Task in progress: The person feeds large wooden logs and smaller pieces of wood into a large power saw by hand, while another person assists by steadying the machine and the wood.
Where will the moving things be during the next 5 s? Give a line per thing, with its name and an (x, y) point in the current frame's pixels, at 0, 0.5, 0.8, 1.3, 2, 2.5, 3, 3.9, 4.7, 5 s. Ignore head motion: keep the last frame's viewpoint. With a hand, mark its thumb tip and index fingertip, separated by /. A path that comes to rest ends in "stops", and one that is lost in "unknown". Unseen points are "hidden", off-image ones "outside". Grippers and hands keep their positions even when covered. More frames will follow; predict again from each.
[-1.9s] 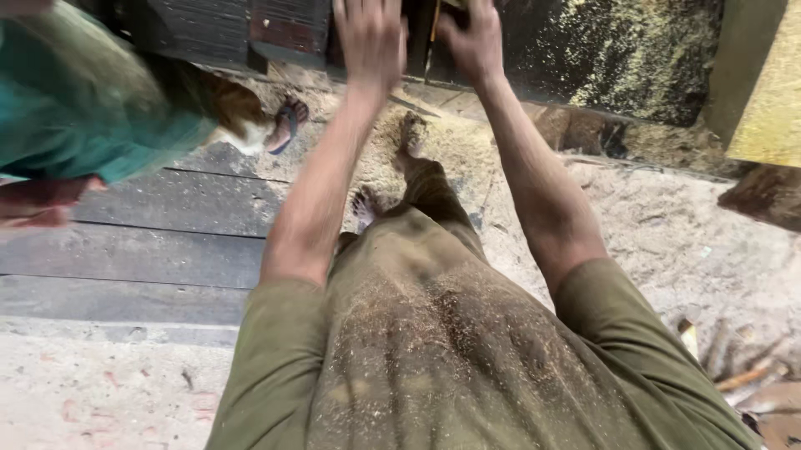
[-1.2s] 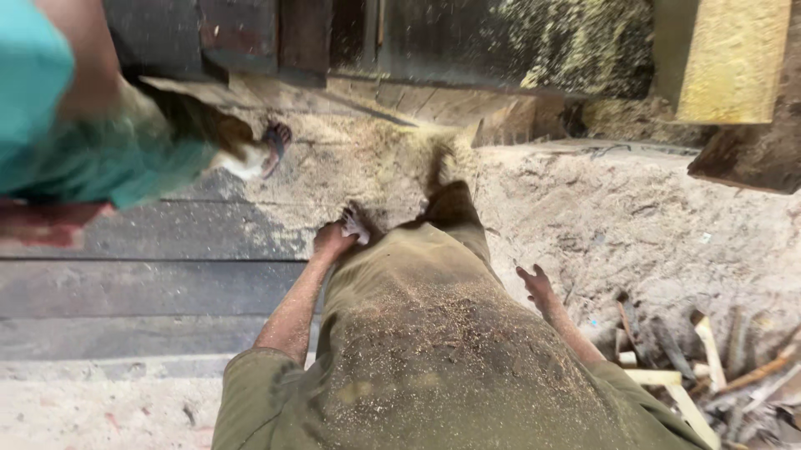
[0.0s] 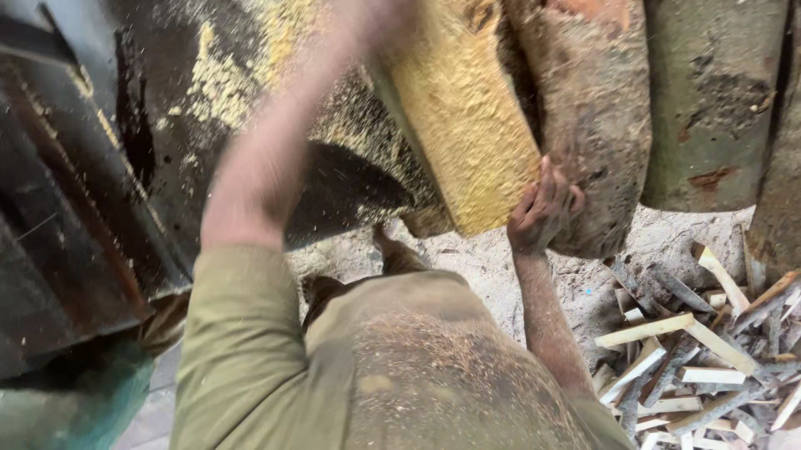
split log with yellow sawn face and green bark: (457, 110) (443, 97) (453, 105) (445, 162) (482, 204) (457, 210) (404, 202) (368, 292) (344, 287) (334, 271)
left hand: (475, 99)/(490, 28) (512, 133)/(533, 78) (463, 253)/(486, 206) (460, 270)/(418, 220) (513, 326)/(494, 267) (415, 298)/(432, 259) (378, 296)/(392, 273) (377, 409)/(358, 376) (351, 394)/(336, 361) (341, 378)/(327, 347)
right hand: (533, 180)/(546, 155) (532, 161)/(543, 135) (514, 135)/(528, 104) (451, 201)/(509, 152) (494, 277)/(454, 250) (490, 278)/(468, 255) (439, 280)/(466, 229) (407, 396)/(422, 322) (383, 373)/(399, 303) (374, 356)/(391, 292)

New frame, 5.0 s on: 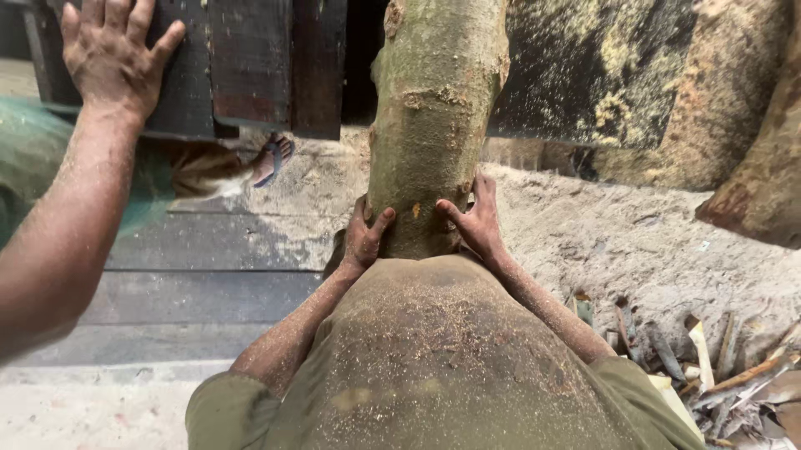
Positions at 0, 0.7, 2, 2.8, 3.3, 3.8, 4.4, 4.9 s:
split log with yellow sawn face and green bark: (433, 115) (432, 68) (437, 17) (429, 2) outside hidden hidden hidden
left hand: (391, 212)/(374, 193) (411, 171)/(366, 121) (418, 65)/(379, 6) (324, 4)/outside (319, 11)/outside (317, 8)/outside (321, 2)/outside outside
right hand: (440, 204)/(472, 168) (435, 154)/(481, 113) (491, 4)/outside outside outside unknown

